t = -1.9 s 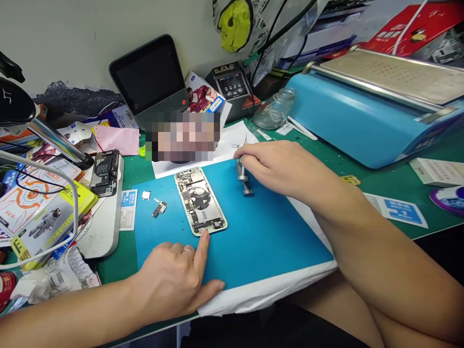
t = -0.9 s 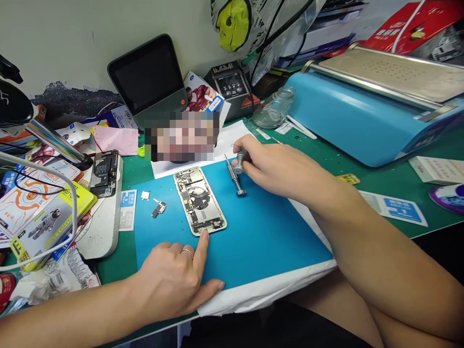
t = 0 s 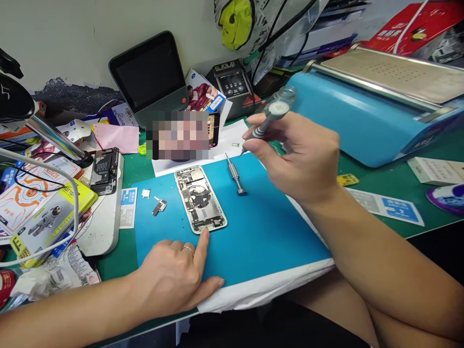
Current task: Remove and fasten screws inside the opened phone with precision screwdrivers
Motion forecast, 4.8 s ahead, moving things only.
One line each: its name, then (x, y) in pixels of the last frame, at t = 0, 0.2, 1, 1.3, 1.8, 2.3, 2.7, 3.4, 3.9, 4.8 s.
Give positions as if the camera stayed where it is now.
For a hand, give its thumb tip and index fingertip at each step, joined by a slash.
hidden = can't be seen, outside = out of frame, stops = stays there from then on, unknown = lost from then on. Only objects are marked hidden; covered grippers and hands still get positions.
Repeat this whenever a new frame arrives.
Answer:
light gray precision screwdriver: (264, 126) (266, 125) (225, 187) (207, 206) (203, 212) (204, 212) (203, 211) (203, 211) (204, 208) (206, 206)
right hand: (246, 140)/(243, 126) (249, 144)/(268, 104) (214, 195)/(233, 173) (201, 217)/(208, 203) (199, 223)/(203, 207) (200, 224)/(203, 208) (200, 223)/(203, 207) (201, 221)/(203, 206) (201, 220)/(204, 204) (202, 217)/(204, 201)

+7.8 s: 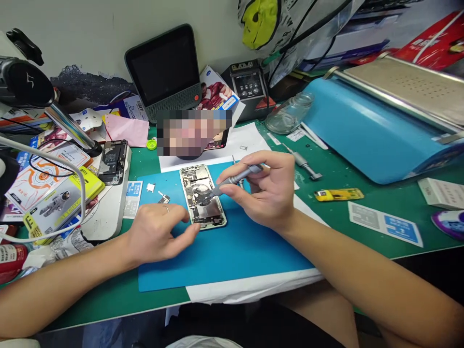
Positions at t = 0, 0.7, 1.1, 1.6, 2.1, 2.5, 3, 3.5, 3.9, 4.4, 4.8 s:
light gray precision screwdriver: (235, 179) (223, 194) (219, 196) (221, 194) stops
left hand: (197, 225)/(186, 227) (200, 218)/(197, 212) (196, 216)/(196, 214) (195, 216)/(195, 216) stops
right hand: (220, 189)/(240, 171) (213, 205)/(226, 184) (211, 207)/(222, 186) (213, 205)/(227, 184) stops

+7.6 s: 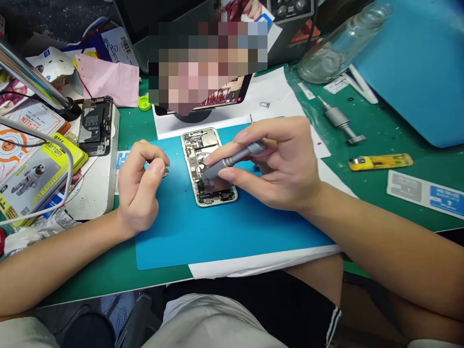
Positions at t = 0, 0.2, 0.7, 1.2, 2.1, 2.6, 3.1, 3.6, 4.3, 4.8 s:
light gray precision screwdriver: (228, 161) (231, 167) (230, 174) (230, 176) (222, 181) (221, 179) (216, 181) (212, 191) hidden hidden
left hand: (159, 161)/(165, 170) (164, 167)/(170, 171) (193, 189)/(182, 197) (196, 203)/(183, 210) (213, 233)/(210, 209) (215, 235)/(210, 217) (214, 233)/(204, 220) (216, 233)/(209, 214) (212, 231)/(203, 222) (213, 230)/(201, 224)
right hand: (220, 175)/(233, 149) (221, 179)/(229, 151) (218, 187)/(219, 165) (217, 191)/(215, 167) (213, 192)/(206, 183) (219, 199)/(200, 195) (213, 203)/(200, 195) (220, 193)/(201, 187) (214, 201)/(193, 192) (216, 200)/(193, 189)

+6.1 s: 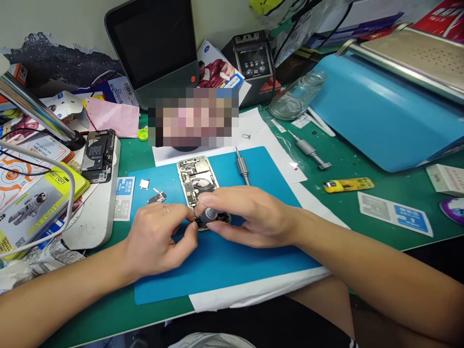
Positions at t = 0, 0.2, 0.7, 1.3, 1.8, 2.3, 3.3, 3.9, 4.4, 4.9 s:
light gray precision screwdriver: (209, 215) (211, 213) (223, 203) (227, 198) (226, 197) (226, 197) (247, 182) (239, 175) (242, 160) (242, 160)
left hand: (194, 222)/(192, 228) (194, 222)/(194, 224) (200, 225)/(202, 222) (198, 223)/(196, 228) (190, 220)/(179, 232) (190, 221)/(180, 230) (212, 269)/(221, 241) (216, 267)/(217, 231) stops
right hand: (212, 225)/(196, 203) (213, 224)/(201, 198) (220, 218)/(233, 176) (222, 214)/(237, 174) (222, 210)/(237, 170) (221, 210)/(234, 172) (227, 193)/(242, 156) (233, 173)/(225, 180) (235, 170)/(223, 172) (244, 166)/(230, 162)

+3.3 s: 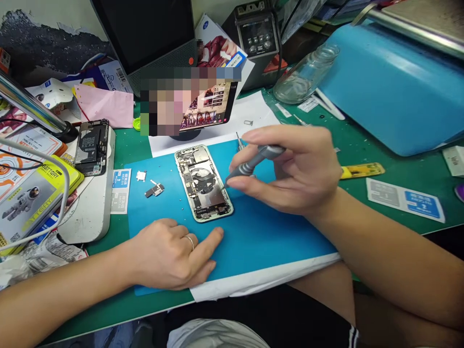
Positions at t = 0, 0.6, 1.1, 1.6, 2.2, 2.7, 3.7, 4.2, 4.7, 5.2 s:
light gray precision screwdriver: (246, 168) (238, 163) (242, 147) stops
dark gray precision screwdriver: (240, 145) hidden hidden (246, 153) (263, 168) (238, 192) (243, 181) (244, 180) (241, 180) (238, 182)
left hand: (211, 260)/(220, 232) (215, 258)/(216, 222) (214, 256)/(216, 223) (213, 257)/(216, 224) (211, 255)/(214, 224) (211, 256)/(213, 224) (197, 220)/(191, 219) (197, 211)/(198, 196) (195, 208)/(197, 206) (196, 211)/(195, 212)
right hand: (225, 182)/(240, 139) (232, 161)/(224, 170) (234, 158)/(221, 162) (244, 154)/(230, 150) (254, 178)/(245, 175) (226, 203)/(211, 198) (228, 189)/(226, 181) (239, 183)/(253, 163) (232, 188)/(244, 171) (227, 192)/(238, 171)

